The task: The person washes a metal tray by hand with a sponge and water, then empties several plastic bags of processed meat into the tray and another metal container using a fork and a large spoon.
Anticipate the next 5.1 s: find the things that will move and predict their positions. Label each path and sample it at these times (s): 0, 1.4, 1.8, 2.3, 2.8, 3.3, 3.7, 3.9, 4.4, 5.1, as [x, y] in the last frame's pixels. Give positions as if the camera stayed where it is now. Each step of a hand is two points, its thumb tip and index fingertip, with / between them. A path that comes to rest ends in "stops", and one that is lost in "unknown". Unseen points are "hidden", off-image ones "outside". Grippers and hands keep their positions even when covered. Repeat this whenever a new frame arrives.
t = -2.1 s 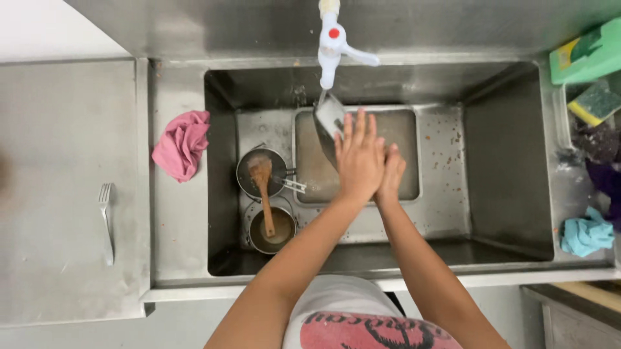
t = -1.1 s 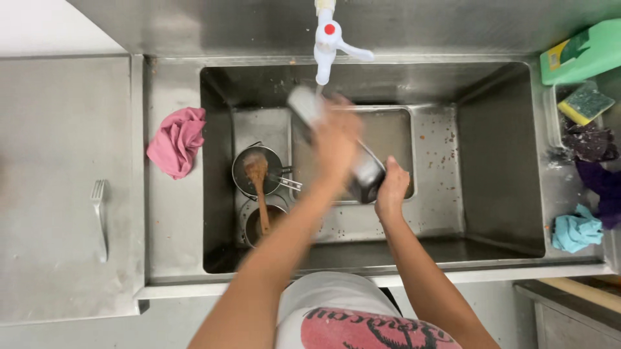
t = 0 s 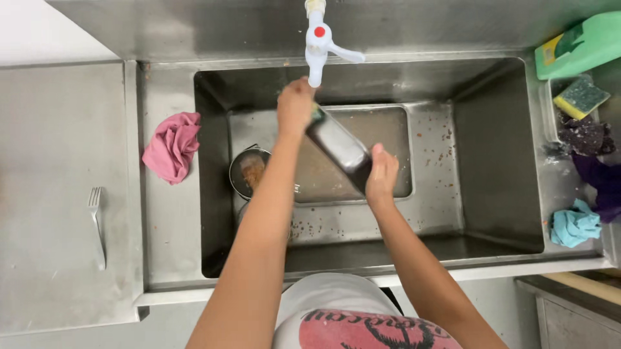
small rectangular metal tray: [340, 145] [322, 130] [346, 161] [347, 162] [344, 134] [310, 139] [337, 129] [329, 124] [304, 155] [329, 148]
yellow and green sponge: [314, 114] hidden [286, 104] [162, 87] stops
left hand: [311, 82]/[319, 91] [380, 118]/[376, 122] [272, 68]/[277, 80] [252, 85]/[255, 103] [266, 133]/[267, 115] [334, 112]/[310, 93] [338, 190]/[345, 177] [291, 159]/[288, 159] [283, 127]/[268, 118] [362, 110]/[353, 114]
right hand: [379, 147]/[370, 167] [387, 136]/[373, 145] [421, 177]/[421, 189] [373, 205]/[393, 204] [398, 163]/[408, 155] [354, 169]/[358, 168] [385, 162]/[391, 158] [372, 154]/[377, 154] [384, 166]/[352, 162] [413, 150]/[391, 172]

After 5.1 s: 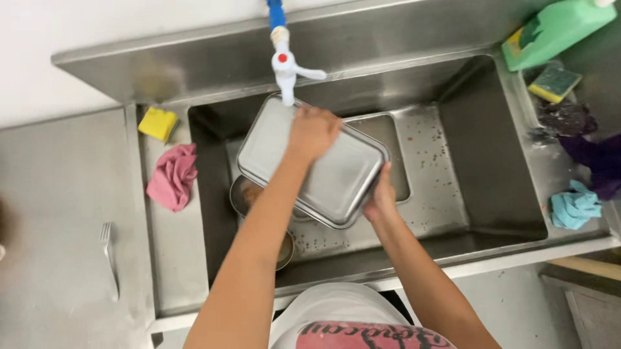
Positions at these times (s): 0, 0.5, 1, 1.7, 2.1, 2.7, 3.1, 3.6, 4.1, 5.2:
small rectangular metal tray: [312, 160] [292, 137] [257, 162] [325, 159] [296, 145] [417, 169] [404, 200] [418, 201] [405, 208] [418, 193]
metal fork: [110, 260] [110, 260] [110, 260] [110, 260] [109, 250] [142, 229] [282, 111] [257, 105] [290, 64] [304, 174]
white plastic tap handle: [307, 72] [307, 72] [307, 72] [307, 72] [307, 72] [307, 72] [307, 72] [307, 72] [298, 73] [285, 55]
left hand: [340, 122]/[334, 126] [227, 113]/[230, 124] [198, 199]/[193, 195] [256, 160]/[230, 138] [120, 246]/[104, 240] [137, 188]/[121, 167] [289, 105]/[287, 119] [260, 91]/[250, 75] [299, 76]/[281, 60] [309, 168]/[311, 182]
right hand: [389, 153]/[375, 176] [360, 141]/[351, 147] [329, 128]/[304, 146] [378, 160]/[383, 153] [327, 172]/[337, 177] [465, 212]/[481, 191] [461, 237]/[471, 214] [468, 239]/[477, 213] [457, 245]/[464, 216] [481, 238]/[483, 210]

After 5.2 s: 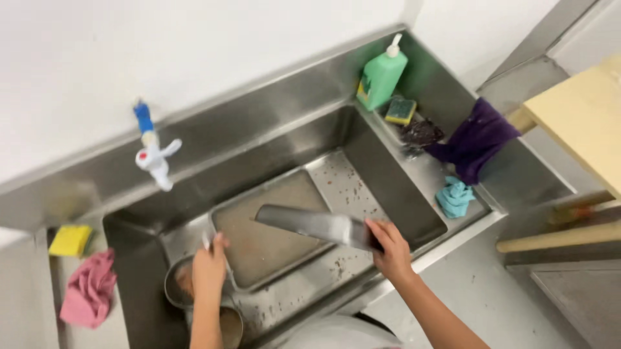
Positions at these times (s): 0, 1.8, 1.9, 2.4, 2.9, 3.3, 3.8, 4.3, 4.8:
small rectangular metal tray: [318, 227] [273, 256] [222, 276] outside outside outside stops
metal fork: [207, 242] outside outside outside outside outside outside outside outside
left hand: [215, 236]/[226, 247] outside outside outside outside outside outside outside outside
right hand: [385, 248]/[369, 223] [333, 284]/[330, 270] [282, 313]/[288, 294] outside outside outside outside outside outside

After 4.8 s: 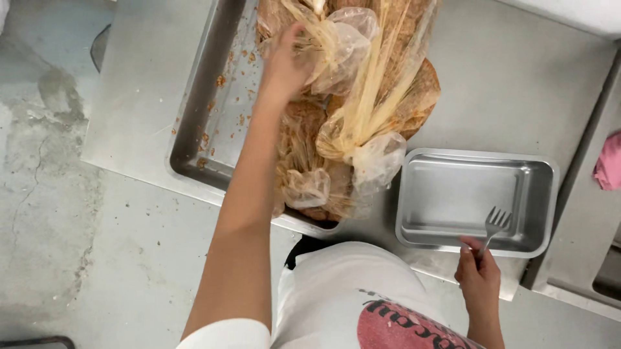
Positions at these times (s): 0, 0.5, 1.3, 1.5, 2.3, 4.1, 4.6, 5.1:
metal fork: [488, 239] [475, 239] [451, 231] [446, 228] [377, 130] hidden [387, 132] [486, 171]
small plastic bag of meat with black writing: [306, 160] [306, 160] [310, 157] [307, 156] [330, 144] [329, 143] [329, 150] [351, 157]
crumpled translucent plastic bag of meat: [315, 44] [313, 40] [288, 92] stops
left hand: [320, 65]/[308, 27] [373, 59]/[376, 40] [283, 197]/[279, 167] [300, 212]/[302, 187] unknown
right hand: [466, 249]/[459, 240] [456, 249]/[451, 240] [436, 240]/[429, 234] [431, 236]/[423, 231] [383, 97]/[396, 94] [450, 74]/[468, 112] [345, 152]/[348, 152] [447, 177]/[434, 187]

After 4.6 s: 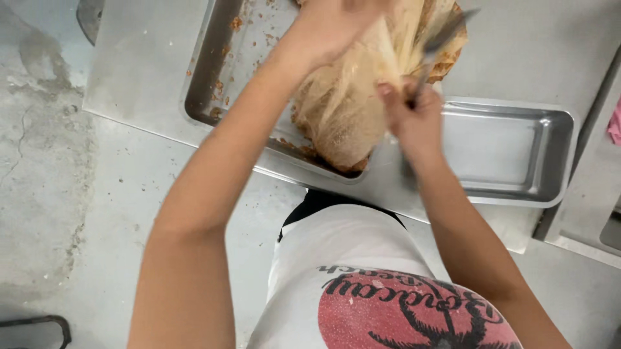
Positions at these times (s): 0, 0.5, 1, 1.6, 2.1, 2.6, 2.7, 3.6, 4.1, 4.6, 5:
metal fork: [427, 63] [541, 87] [525, 117] [581, 62] [553, 136] [554, 134] [550, 133] [495, 158] [490, 168] [540, 128] [548, 114]
small plastic bag of meat with black writing: [349, 102] [397, 122] [406, 108] [448, 103] [452, 115] [488, 113] [448, 116] [436, 126] [442, 128] [462, 115] [437, 103]
left hand: [399, 19]/[385, 18] [404, 29]/[396, 8] [456, 3]/outside [446, 71]/[455, 1] [400, 32]/[373, 52] [394, 31]/[393, 32] [380, 45]/[381, 48] [369, 146]/[370, 133] [413, 89]/[404, 99] [422, 24]/[416, 38] [394, 10]/[390, 22]
right hand: [380, 88]/[382, 89] [498, 98]/[480, 114] [490, 124]/[485, 136] [545, 59]/[525, 71] [489, 170]/[483, 136] [495, 171]/[502, 113] [489, 172]/[505, 109] [448, 198]/[467, 149] [456, 187]/[459, 191] [510, 141]/[500, 140] [515, 127]/[502, 139]

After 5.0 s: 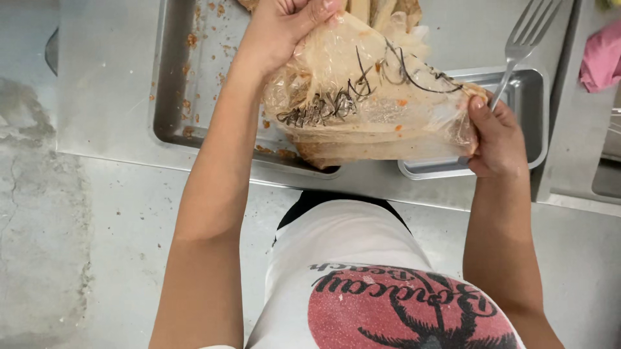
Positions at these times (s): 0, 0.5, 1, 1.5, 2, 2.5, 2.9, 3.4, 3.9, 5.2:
metal fork: [506, 80] [530, 39] [532, 33] [418, 20] [508, 91] [493, 122] [508, 127] [516, 145] [537, 141] [462, 67]
small plastic bag of meat with black writing: [354, 97] [339, 85] [335, 89] [308, 86] [177, 65] [192, 75] [242, 67] stops
large yellowish plastic bag of meat: [393, 17] [393, 17] [393, 17] [393, 17] [393, 17] [393, 17] [393, 17] [394, 8] outside outside
left hand: [332, 4]/[332, 16] outside/[273, 10] [324, 29]/outside [278, 66]/[287, 61] [128, 35]/[105, 22] [148, 63]/[123, 51] [346, 82]/[319, 42] [326, 47]/[322, 23] outside [454, 82]/[461, 50]
right hand: [477, 98]/[467, 111] [491, 52]/[487, 69] [499, 34]/[489, 50] [388, 34]/[379, 33] [481, 101]/[469, 94] [478, 133]/[468, 123] [494, 135]/[485, 125] [503, 152]/[494, 142] [520, 148]/[513, 137] [445, 86]/[446, 63]

